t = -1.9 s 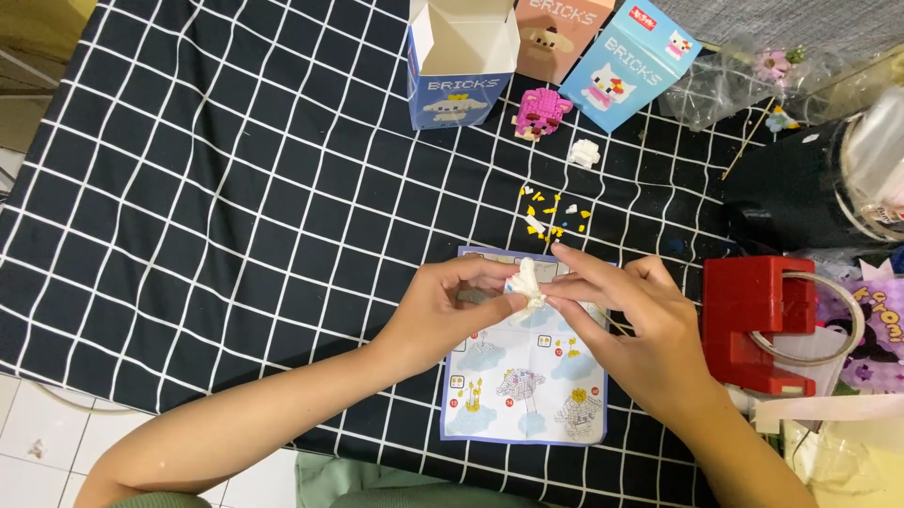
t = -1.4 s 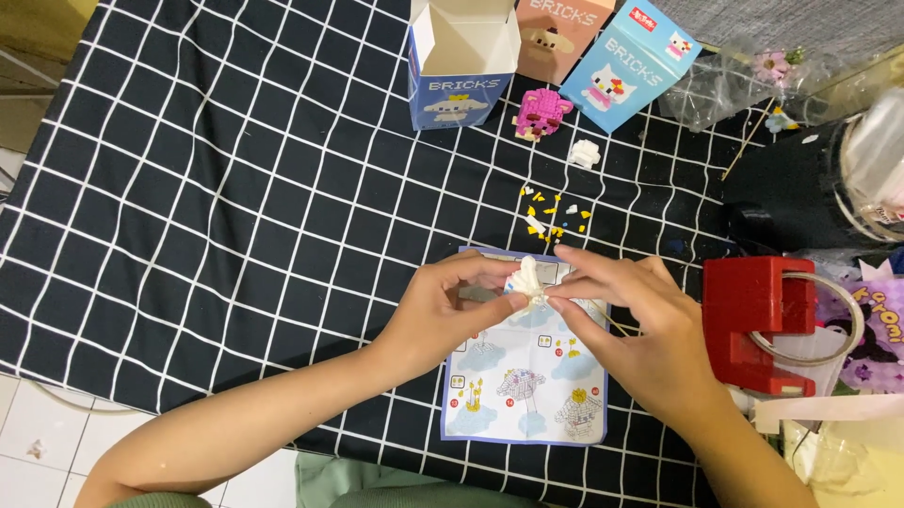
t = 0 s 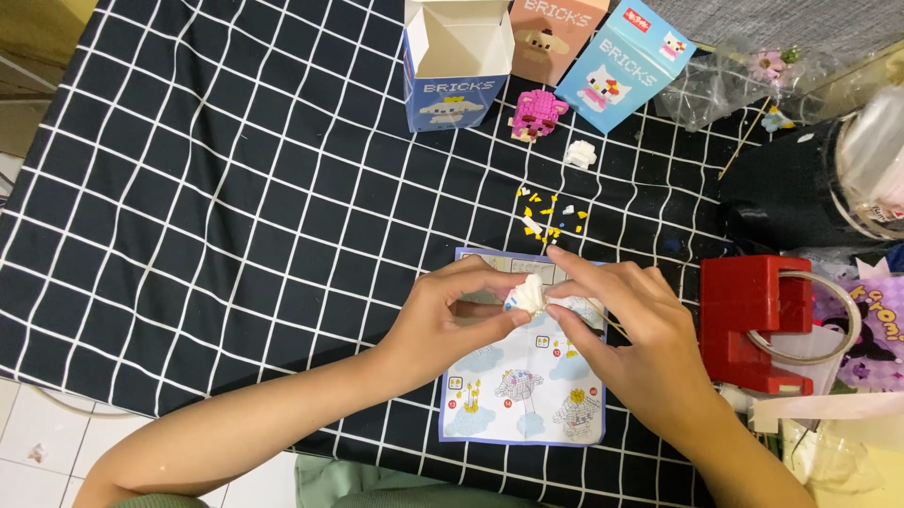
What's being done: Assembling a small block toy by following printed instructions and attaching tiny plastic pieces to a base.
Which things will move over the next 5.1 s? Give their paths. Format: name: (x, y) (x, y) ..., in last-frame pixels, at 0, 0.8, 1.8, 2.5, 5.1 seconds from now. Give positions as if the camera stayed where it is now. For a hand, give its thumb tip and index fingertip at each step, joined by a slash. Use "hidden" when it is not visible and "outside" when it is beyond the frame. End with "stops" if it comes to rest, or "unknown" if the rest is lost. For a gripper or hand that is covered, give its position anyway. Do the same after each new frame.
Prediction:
left hand: (522, 321)/(531, 283) (522, 322)/(536, 286) (524, 320)/(537, 293) (526, 328)/(541, 297) (522, 302)/(534, 257)
right hand: (551, 314)/(555, 253) (555, 325)/(551, 285) (559, 314)/(550, 291) (559, 323)/(551, 306) unknown

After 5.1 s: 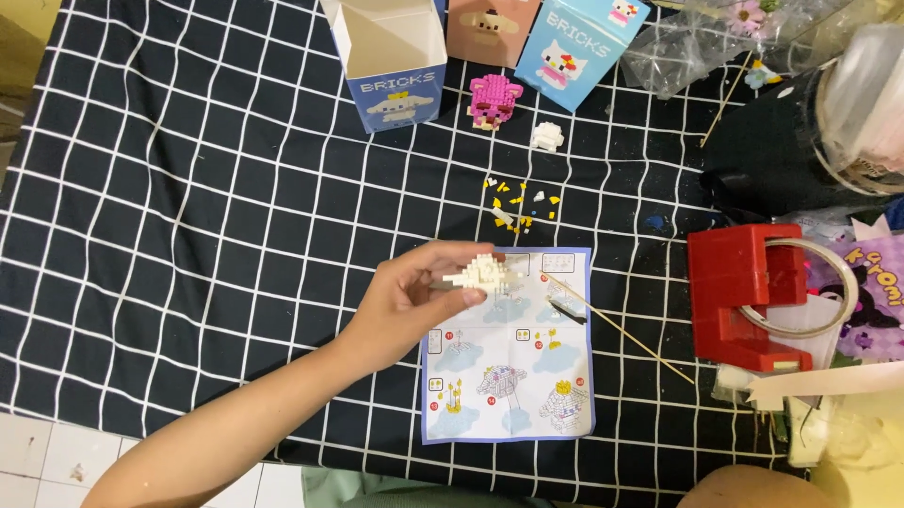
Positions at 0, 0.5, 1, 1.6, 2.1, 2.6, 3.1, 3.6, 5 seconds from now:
white brick model: (482, 275) (469, 244) (464, 243) (460, 245) (470, 259) (483, 280) (503, 322) (500, 331) (519, 353)
left hand: (482, 297)/(492, 248) (466, 261)/(471, 219) (461, 262)/(465, 220) (463, 266)/(468, 227) (471, 280)/(483, 241) (485, 305)/(498, 263) (510, 348)/(526, 304) (506, 354)/(522, 313) (509, 375)/(533, 339)

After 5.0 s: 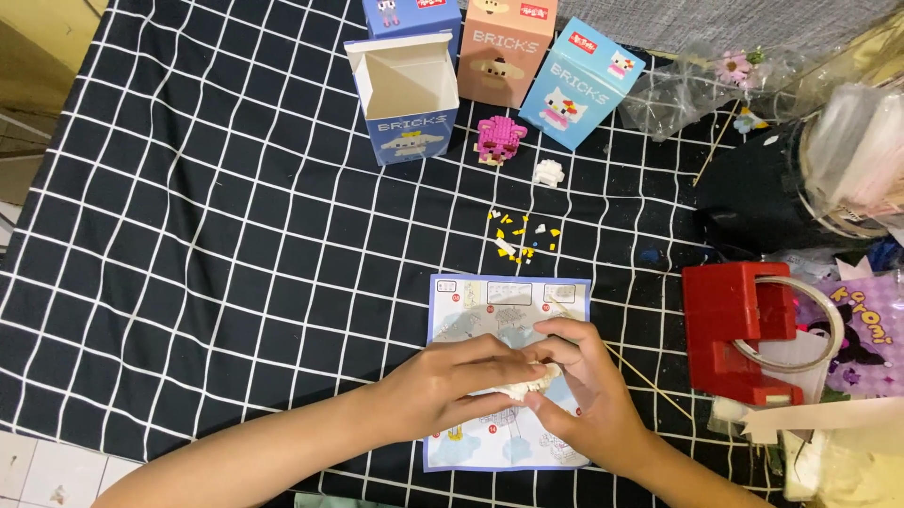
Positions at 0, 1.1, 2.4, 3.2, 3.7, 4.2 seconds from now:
white brick model: (524, 384) (520, 367) (484, 313) stops
left hand: (515, 405)/(539, 371) (509, 373)/(530, 346) (485, 337)/(492, 295) (486, 337)/(492, 292) (484, 333)/(488, 288) (484, 338)/(490, 296)
right hand: (524, 398)/(537, 333) (528, 378)/(532, 333) (558, 341)/(558, 319) (557, 359)/(553, 329) (555, 356)/(547, 334) (581, 324)/(575, 307)

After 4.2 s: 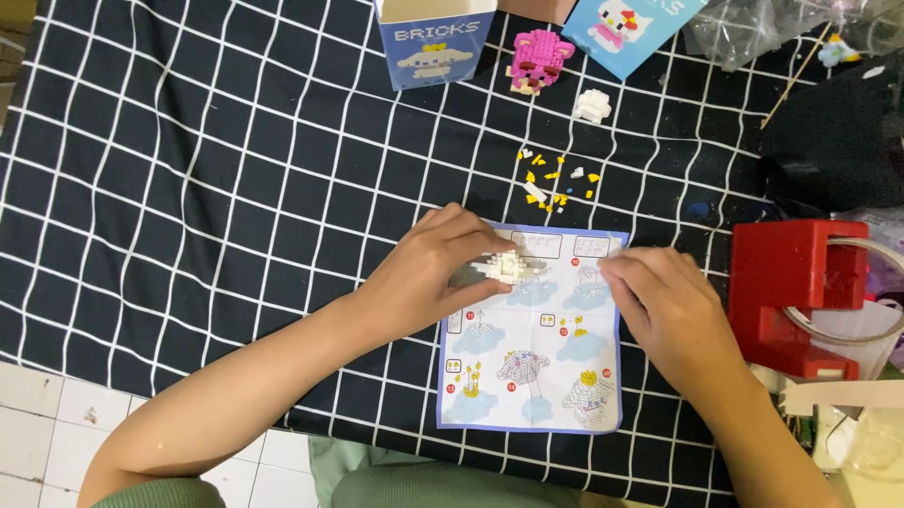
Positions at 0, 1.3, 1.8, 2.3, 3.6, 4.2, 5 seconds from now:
white brick model: (504, 267) (508, 279) (509, 281) (510, 283) (515, 289) (515, 290) (517, 304)
tiny yellow brick: hidden hidden hidden hidden (570, 282) (565, 290) (537, 305)
left hand: (504, 292)/(514, 247) (510, 302)/(518, 259) (512, 307)/(522, 263) (512, 307)/(517, 269) (514, 313)/(519, 274) (515, 314)/(517, 275) (520, 326)/(515, 285)
right hand: (612, 283)/(607, 264) (603, 340)/(593, 312) (596, 339)/(586, 312) (595, 286)/(581, 275) (582, 295)/(556, 261) (572, 296)/(557, 278) (545, 309)/(532, 297)

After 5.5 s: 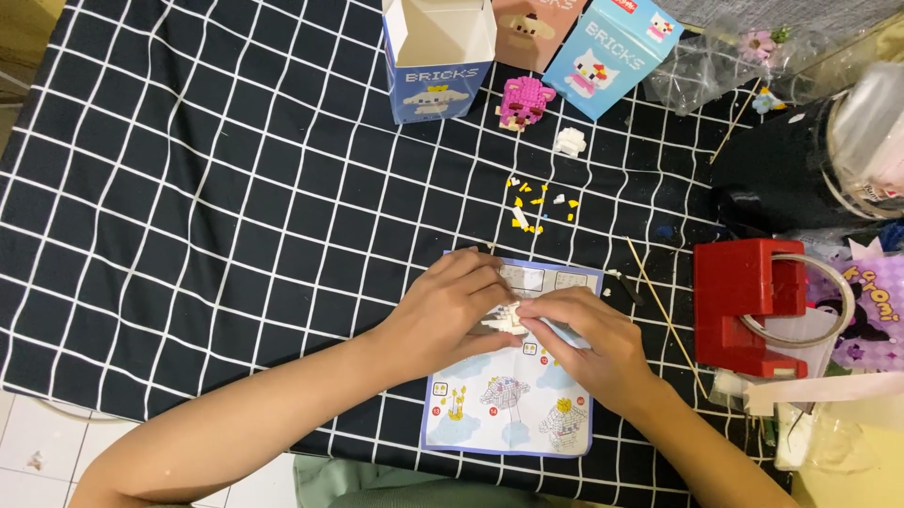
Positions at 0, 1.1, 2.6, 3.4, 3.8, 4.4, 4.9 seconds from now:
left hand: (516, 338)/(506, 301) (515, 341)/(516, 301) (503, 263)/(510, 253) (504, 238)/(508, 232) (508, 244)/(516, 234) (520, 241)/(521, 237) (519, 247)/(520, 240)
right hand: (526, 320)/(520, 306) (568, 289)/(557, 274) (582, 313)/(570, 303) (584, 309)/(571, 305) (575, 305)/(563, 290) (580, 304)/(554, 293) (578, 306)/(555, 299)

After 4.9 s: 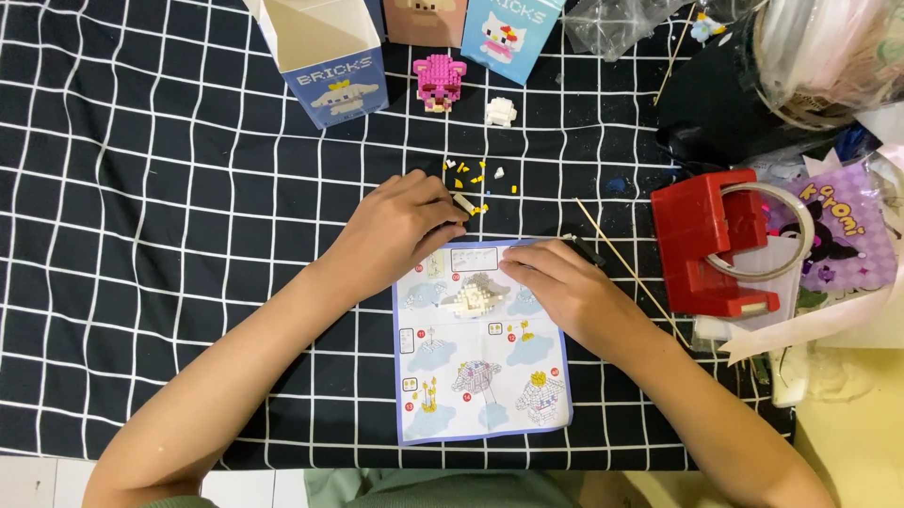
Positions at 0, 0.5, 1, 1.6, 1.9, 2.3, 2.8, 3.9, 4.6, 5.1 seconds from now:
white brick model: (473, 298) (473, 298) (473, 298) (473, 298) (472, 302) (471, 300) (471, 298) (470, 300) (454, 286) (470, 297)
tiny yellow brick: hidden hidden (513, 274) (508, 269) (509, 267) (512, 265) (508, 267) (491, 294) (466, 300) (460, 294)
left hand: (460, 228)/(461, 220) (458, 229)/(461, 217) (484, 252)/(486, 246) (467, 306)/(477, 264) (474, 332)/(474, 282) (473, 324)/(476, 284) (470, 321)/(474, 281) (475, 328)/(473, 283) (462, 305)/(459, 300) (453, 300)/(451, 298)
right hand: (528, 277)/(505, 273) (525, 279)/(503, 274) (514, 280)/(499, 269) (510, 276)/(495, 260) (514, 273)/(497, 259) (515, 272)/(501, 254) (513, 273)/(496, 259) (501, 294)/(487, 278) (473, 302)/(455, 285) (495, 304)/(476, 287)

